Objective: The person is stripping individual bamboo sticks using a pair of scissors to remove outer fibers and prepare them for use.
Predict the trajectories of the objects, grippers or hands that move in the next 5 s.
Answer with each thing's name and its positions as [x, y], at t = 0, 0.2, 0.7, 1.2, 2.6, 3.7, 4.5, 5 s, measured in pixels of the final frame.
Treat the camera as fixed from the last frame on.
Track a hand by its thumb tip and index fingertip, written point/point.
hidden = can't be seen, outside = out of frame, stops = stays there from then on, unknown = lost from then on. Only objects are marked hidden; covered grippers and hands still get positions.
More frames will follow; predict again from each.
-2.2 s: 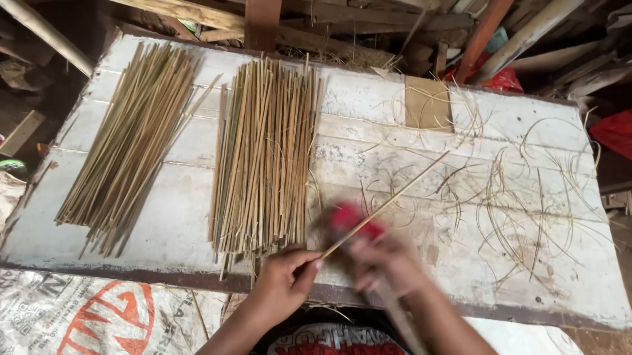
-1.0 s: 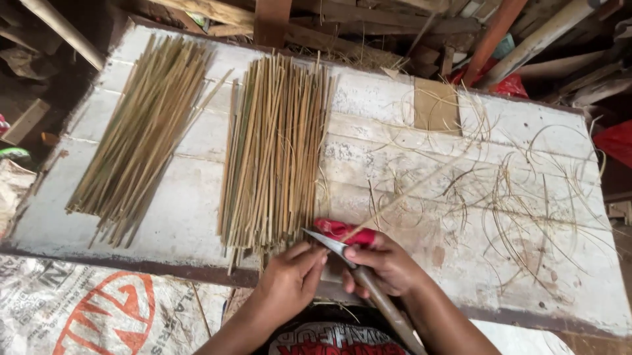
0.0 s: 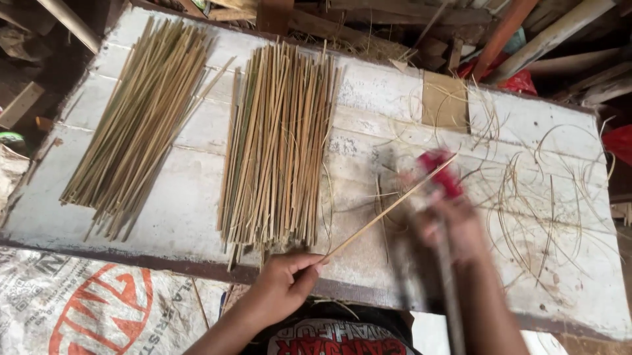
long-handled knife: [445, 264] [384, 280] [397, 287] [491, 261] [442, 260] [465, 251] [400, 267] [420, 261]
thin bamboo stick: [387, 210] [393, 209] [405, 211] [371, 207] [389, 220] [387, 217] [389, 205] [377, 210]
left hand: [316, 277]/[328, 265] [326, 267]/[334, 267] [330, 266]/[339, 263] [299, 271]/[307, 263] [309, 261]/[313, 258] [313, 256]/[313, 257] [322, 237]/[320, 239] [313, 235]/[310, 238]
right hand: [427, 205]/[426, 173] [363, 251]/[343, 226] [373, 247]/[347, 229] [491, 190]/[492, 179] [426, 210]/[406, 179] [458, 186]/[441, 186] [378, 222]/[367, 211] [401, 207]/[386, 197]

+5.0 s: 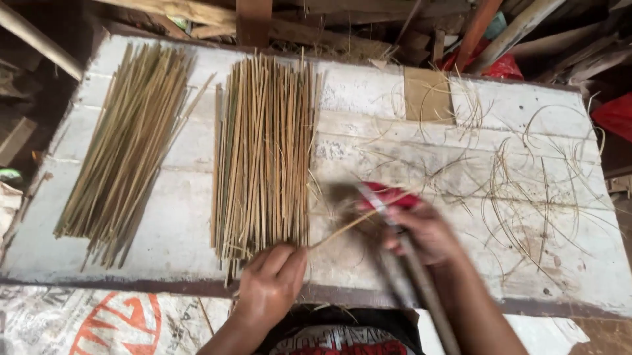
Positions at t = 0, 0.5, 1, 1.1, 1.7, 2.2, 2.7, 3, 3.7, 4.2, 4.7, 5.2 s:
long-handled knife: [414, 262] [417, 265] [419, 261] [386, 295] [427, 276] [442, 266] [434, 261] [409, 265] [376, 294] [398, 286] [432, 275] [404, 283]
thin bamboo stick: [365, 216] [363, 218] [326, 259] [329, 254] [334, 265] [307, 149] [222, 180] [290, 244] [384, 209] [388, 214] [386, 216] [379, 208]
left hand: [304, 247]/[302, 250] [298, 256]/[297, 254] [316, 269]/[320, 266] [320, 267]/[325, 265] [329, 275]/[327, 285] [291, 204]/[319, 204] [239, 197]/[257, 212] [283, 253]/[294, 249] [321, 258]/[323, 253] [328, 257]/[329, 252] [317, 266]/[323, 265] [321, 266]/[325, 266]
right hand: [389, 210]/[375, 200] [393, 216]/[373, 189] [401, 205]/[385, 183] [351, 252]/[342, 225] [405, 224]/[397, 192] [440, 211]/[422, 195] [433, 226]/[412, 204] [397, 219]/[385, 210] [346, 256]/[343, 264] [361, 241]/[351, 218] [419, 211]/[420, 184] [377, 240]/[373, 196]

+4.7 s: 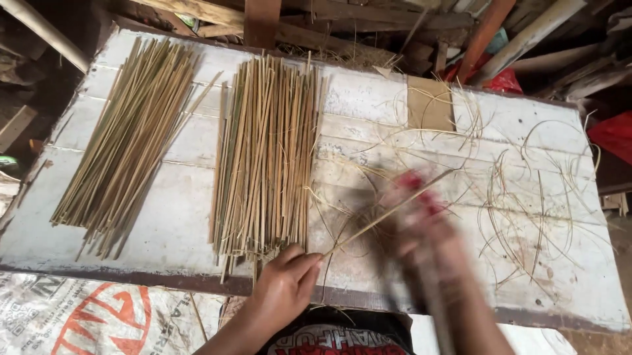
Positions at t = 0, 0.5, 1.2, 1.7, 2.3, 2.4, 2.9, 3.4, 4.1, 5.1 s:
long-handled knife: [428, 274] [400, 282] [435, 255] [376, 276] [442, 259] [470, 232] [460, 247] [387, 281] [443, 254] [379, 292]
thin bamboo stick: [384, 215] [377, 208] [382, 210] [380, 212] [374, 220] [372, 211] [368, 215] [366, 216] [359, 227] [332, 254]
left hand: [314, 263]/[320, 262] [318, 263]/[323, 263] [320, 267]/[326, 259] [328, 263]/[341, 254] [314, 272]/[320, 271] [306, 267]/[315, 263] [305, 262]/[308, 263] [319, 249]/[319, 253] [295, 260]/[296, 267] [321, 270]/[327, 270]
right hand: [416, 212]/[419, 185] [374, 239]/[372, 196] [412, 203]/[389, 183] [349, 248]/[335, 239] [416, 189]/[402, 174] [466, 172]/[454, 139] [442, 193]/[447, 148] [352, 235]/[344, 215] [430, 193]/[415, 171] [350, 251]/[332, 236]

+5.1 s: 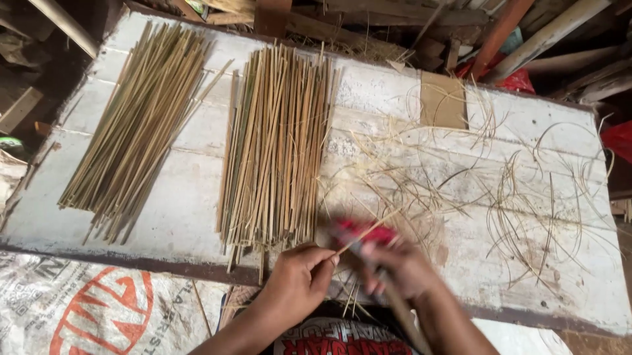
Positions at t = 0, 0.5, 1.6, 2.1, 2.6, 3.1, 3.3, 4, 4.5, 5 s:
long-handled knife: [391, 291] [435, 263] [430, 263] [404, 268] [394, 285] [382, 276] [485, 248] [436, 251] [426, 158] [286, 155]
thin bamboo stick: [344, 249] [335, 252] [188, 60] [316, 229] [402, 198] [386, 202] [383, 221] [352, 224] [188, 177] hidden
left hand: [332, 265]/[339, 266] [327, 263]/[329, 268] [209, 125]/[204, 128] [310, 241]/[314, 224] [320, 266]/[325, 271] [317, 247]/[323, 249] [287, 272]/[292, 276] [266, 274]/[271, 272] [147, 238]/[150, 246] [132, 175]/[95, 164]
right hand: [364, 248]/[344, 232] [427, 212]/[414, 181] [426, 233]/[419, 216] [394, 213]/[374, 187] [365, 236]/[345, 215] [356, 235]/[342, 223] [477, 180]/[466, 158] [419, 199]/[404, 201] [416, 101]/[424, 85] [223, 99]/[220, 93]

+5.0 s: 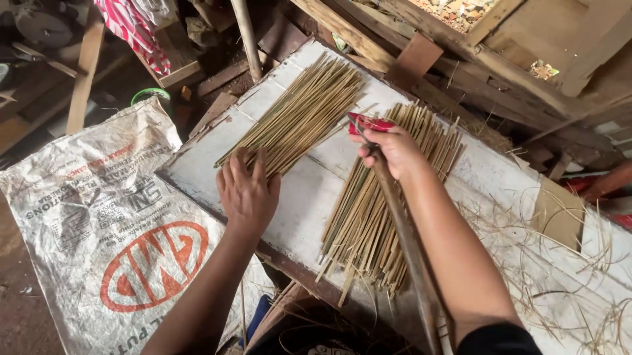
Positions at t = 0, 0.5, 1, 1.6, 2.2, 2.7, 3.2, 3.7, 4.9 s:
long-handled knife: [395, 202] [425, 209] outside outside outside outside outside outside outside
thin bamboo stick: hidden hidden hidden hidden hidden [455, 230] [528, 314] [511, 306] [515, 301]
clump of curly bamboo shavings: [489, 251] [489, 251] [507, 266] [566, 237] hidden hidden hidden hidden hidden
left hand: [277, 168]/[261, 149] [364, 243]/[359, 203] [447, 314]/[481, 285] [533, 257]/[537, 244] [423, 234]/[426, 236] [413, 251]/[425, 240] [430, 323]/[436, 318] [408, 317]/[410, 316] [415, 319]/[426, 315]
right hand: [366, 136]/[362, 129] [402, 119]/[402, 117] [626, 315]/[602, 274] outside outside outside/[528, 331] [460, 329]/[445, 305] [574, 335]/[575, 341] [459, 331]/[466, 303]

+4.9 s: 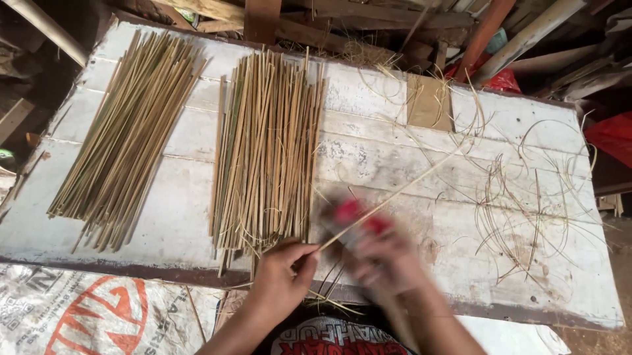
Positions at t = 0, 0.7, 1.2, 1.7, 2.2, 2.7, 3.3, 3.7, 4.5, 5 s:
long-handled knife: [387, 294] [421, 273] [405, 277] [371, 277] [367, 281] [364, 283] [374, 282] [418, 274] [350, 279] [367, 282]
thin bamboo stick: [390, 199] [389, 207] [390, 203] [387, 199] [388, 201] [388, 196] [387, 200] [376, 199] [381, 192] [380, 195]
left hand: [314, 259]/[322, 251] [304, 267]/[310, 262] [311, 264]/[316, 263] [310, 256]/[314, 251] [310, 258]/[315, 253] [310, 257]/[314, 251] [304, 269]/[309, 263] [294, 261]/[297, 258] [295, 248]/[301, 244] [291, 244]/[294, 246]
right hand: [356, 249]/[355, 221] [393, 215]/[380, 189] [372, 228]/[358, 212] [345, 241]/[340, 241] [340, 246]/[328, 229] [335, 241]/[332, 234] [347, 245]/[332, 237] [407, 218]/[402, 205] [320, 253]/[316, 250] [328, 240]/[327, 212]

